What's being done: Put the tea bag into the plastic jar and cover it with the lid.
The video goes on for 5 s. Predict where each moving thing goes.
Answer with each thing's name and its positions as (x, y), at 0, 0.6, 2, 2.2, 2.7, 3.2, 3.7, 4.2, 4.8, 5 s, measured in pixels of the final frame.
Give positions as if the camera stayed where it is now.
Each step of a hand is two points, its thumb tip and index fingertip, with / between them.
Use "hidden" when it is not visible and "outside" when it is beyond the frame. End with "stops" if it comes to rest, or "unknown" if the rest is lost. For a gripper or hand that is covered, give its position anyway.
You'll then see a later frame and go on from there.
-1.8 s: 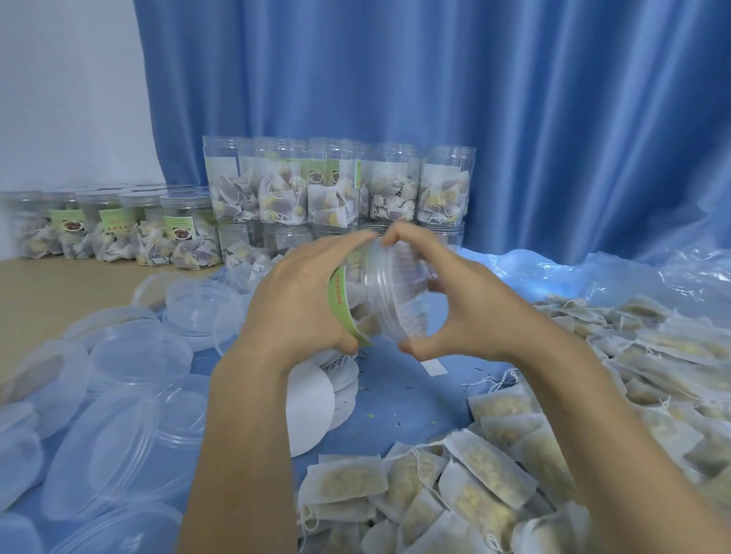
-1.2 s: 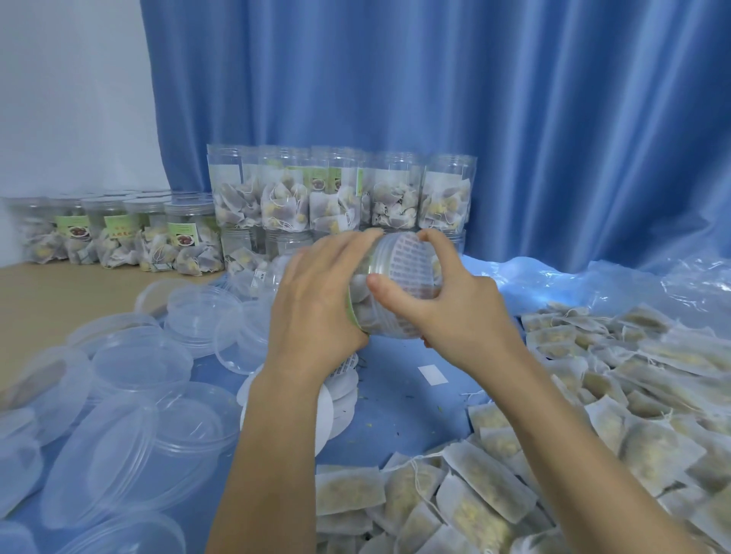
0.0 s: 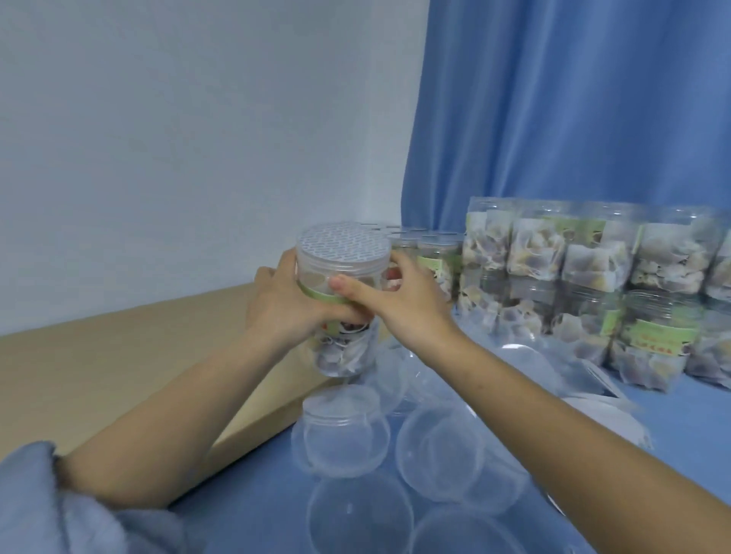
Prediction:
clear plastic jar with green label: (343, 311) (310, 319) (308, 256) stops
clear plastic screw lid: (343, 246) (311, 272) (309, 233) stops
clear plastic jar with green label: (654, 340) (654, 340) (654, 340) (650, 343) (673, 354) outside outside stops
left hand: (373, 318)/(324, 255) (292, 322)/(255, 288) (651, 311)/(628, 291) (647, 328)/(629, 315) (636, 339)/(635, 328) outside/(716, 378) outside (715, 441)/(722, 426) (637, 383)/(654, 375) (581, 376)/(595, 369)
right hand: (330, 277)/(361, 250) (288, 308)/(316, 286) (646, 320)/(651, 277) (681, 329)/(698, 294) (689, 332)/(712, 333) outside outside outside outside (637, 422)/(635, 410)

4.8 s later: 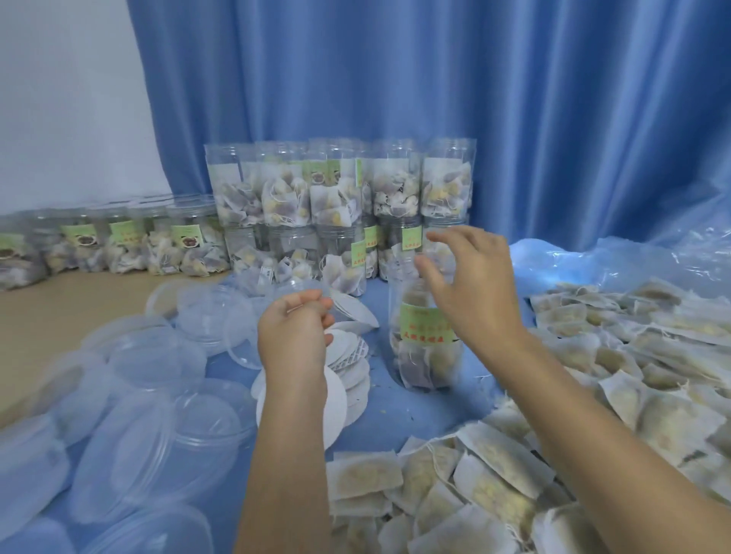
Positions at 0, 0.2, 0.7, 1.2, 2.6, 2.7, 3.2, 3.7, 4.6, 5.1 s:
clear plastic jar with green label: (426, 326) (426, 326) (426, 326) (426, 326) (426, 326) (426, 326) (426, 326) (426, 326) (440, 261) (411, 267)
round white seal liner: (314, 408) (314, 408) (324, 353) (238, 346) (314, 312) (314, 316) (328, 288) (400, 230) (469, 227) (450, 257)
clear plastic screw lid: hidden hidden (292, 310) (292, 310) (312, 323) (316, 324) (333, 292) (387, 233) (454, 235) (440, 262)
left hand: (320, 305)/(322, 293) (278, 314)/(281, 304) (257, 340)/(260, 338) (246, 348)/(249, 340) (311, 313)/(319, 295) (316, 311)/(331, 298) (280, 277)/(296, 279) (387, 204)/(399, 198) (461, 307)/(419, 214) (430, 325)/(408, 210)
right hand: (418, 255)/(426, 242) (322, 342)/(331, 330) (339, 337)/(343, 324) (270, 297)/(276, 265) (321, 312)/(324, 282) (313, 319)/(323, 286) (363, 239)/(327, 259) (362, 270)/(417, 167) (440, 233)/(458, 174) (428, 329)/(420, 217)

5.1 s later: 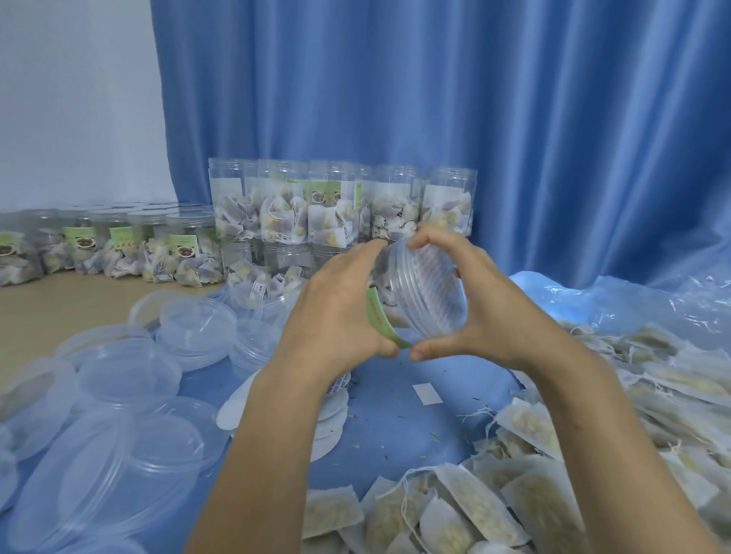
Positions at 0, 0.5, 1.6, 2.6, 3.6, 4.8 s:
clear plastic jar with green label: (388, 299) (380, 299) (404, 290) (292, 276) outside (52, 249)
round white seal liner: (433, 290) (426, 287) (446, 259) (310, 202) outside (33, 209)
clear plastic screw lid: (427, 292) (419, 288) (441, 261) (307, 209) outside (39, 215)
left hand: (407, 360)/(393, 240) (392, 356)/(396, 240) (433, 335)/(412, 231) (287, 299)/(269, 200) outside (180, 242)/(189, 228)
right hand: (402, 366)/(399, 249) (402, 339)/(400, 236) (407, 306)/(448, 193) (253, 270)/(300, 218) outside (172, 224)/(177, 192)

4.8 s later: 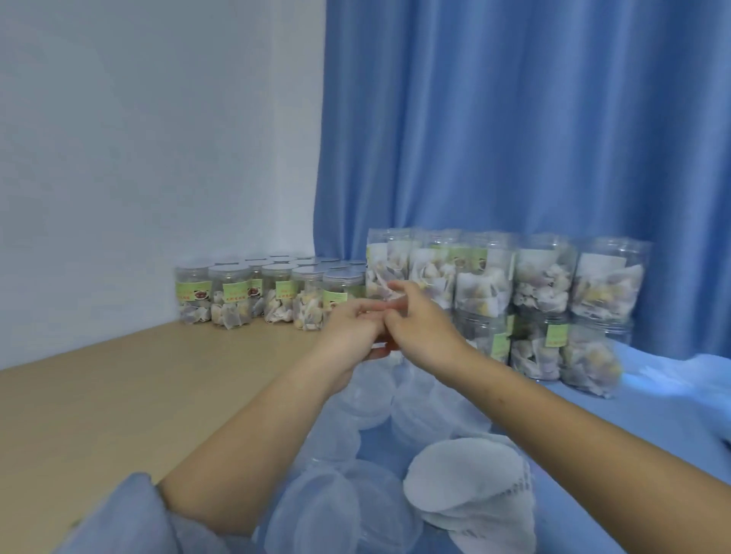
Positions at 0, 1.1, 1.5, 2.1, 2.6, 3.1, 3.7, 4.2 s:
clear plastic jar with green label: (484, 275) (510, 267) (603, 425) (618, 475) (616, 471) (615, 467) (630, 468) (630, 468)
white tea bag: hidden hidden hidden hidden outside (602, 435) (607, 449) (607, 449)
round white seal liner: hidden hidden hidden hidden hidden hidden (470, 458) (445, 440)
left hand: (392, 322)/(397, 309) (470, 297)/(453, 280) (633, 429)/(542, 346) (671, 506)/(565, 432) (662, 528)/(560, 443) (657, 521)/(560, 450) (443, 448)/(425, 443) (440, 448)/(427, 447)
right hand: (386, 306)/(384, 275) (512, 258)/(538, 238) (612, 407)/(648, 367) (680, 510)/(675, 453) outside/(700, 512) (635, 385)/(624, 390) (478, 443)/(499, 450) (506, 453)/(500, 442)

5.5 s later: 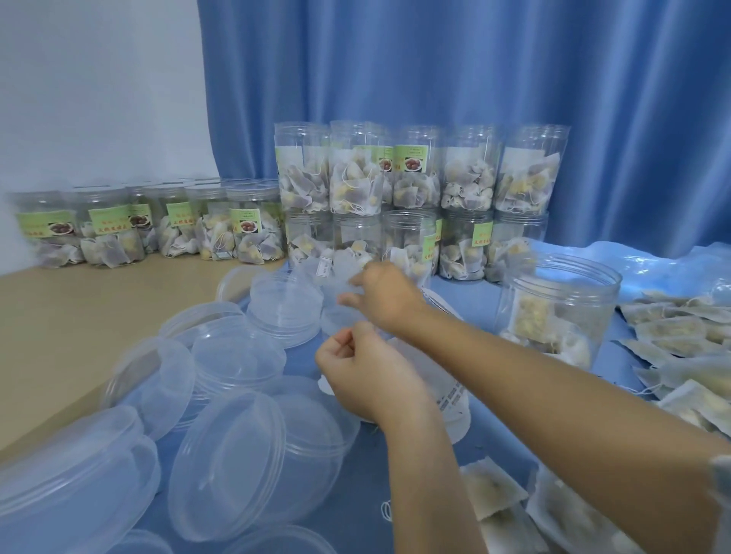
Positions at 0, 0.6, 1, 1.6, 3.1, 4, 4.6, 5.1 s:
clear plastic jar with green label: (551, 323) (551, 323) (551, 323) (551, 323) (562, 344) (564, 292) (489, 274) (481, 282)
white tea bag: (533, 319) hidden hidden hidden hidden hidden (505, 303) (495, 309)
round white seal liner: (333, 383) (520, 260) (523, 265) (491, 299) (582, 265) (627, 228) (609, 261) (610, 258)
clear plastic screw lid: (348, 299) (465, 309) (495, 306) (507, 301) (595, 272) (635, 232) (616, 260) (615, 259)
left hand: (363, 328)/(359, 327) (451, 300)/(445, 293) (447, 277)/(461, 274) (478, 285)/(457, 255) (565, 352)/(533, 290) (554, 307)/(504, 295) (452, 285)/(416, 267) (429, 295)/(399, 274)
right hand: (339, 292)/(354, 285) (506, 285)/(504, 261) (530, 287)/(570, 193) (512, 300)/(527, 245) (532, 298)/(531, 238) (574, 250)/(592, 196) (594, 276)/(588, 185) (595, 316)/(587, 196)

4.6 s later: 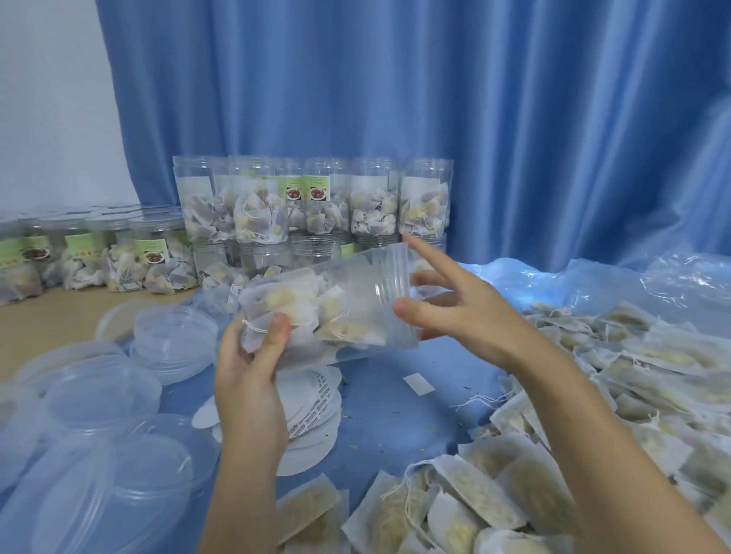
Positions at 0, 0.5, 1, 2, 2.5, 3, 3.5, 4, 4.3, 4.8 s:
clear plastic jar with green label: (326, 306) (320, 314) (317, 321) (329, 308) (356, 299) (99, 290) outside outside (35, 264) (35, 264)
white tea bag: (352, 330) (344, 337) (340, 345) (338, 324) hidden hidden hidden hidden hidden hidden
round white seal liner: (408, 294) (400, 292) (400, 308) (382, 267) (375, 237) (100, 201) outside outside (18, 222) (18, 222)
clear plastic screw lid: (401, 295) (394, 295) (393, 311) (377, 272) (373, 244) (102, 210) outside outside (19, 226) (19, 226)
left hand: (283, 320)/(269, 301) (268, 329)/(262, 307) (270, 332)/(262, 307) (271, 320)/(283, 312) (390, 341)/(339, 256) (35, 337)/(21, 232) outside outside outside (122, 234)/(148, 223)
right hand: (386, 309)/(396, 227) (392, 344)/(381, 240) (388, 368)/(371, 261) (362, 324)/(401, 236) (341, 311)/(376, 258) outside/(35, 213) outside outside outside (79, 206)/(74, 211)

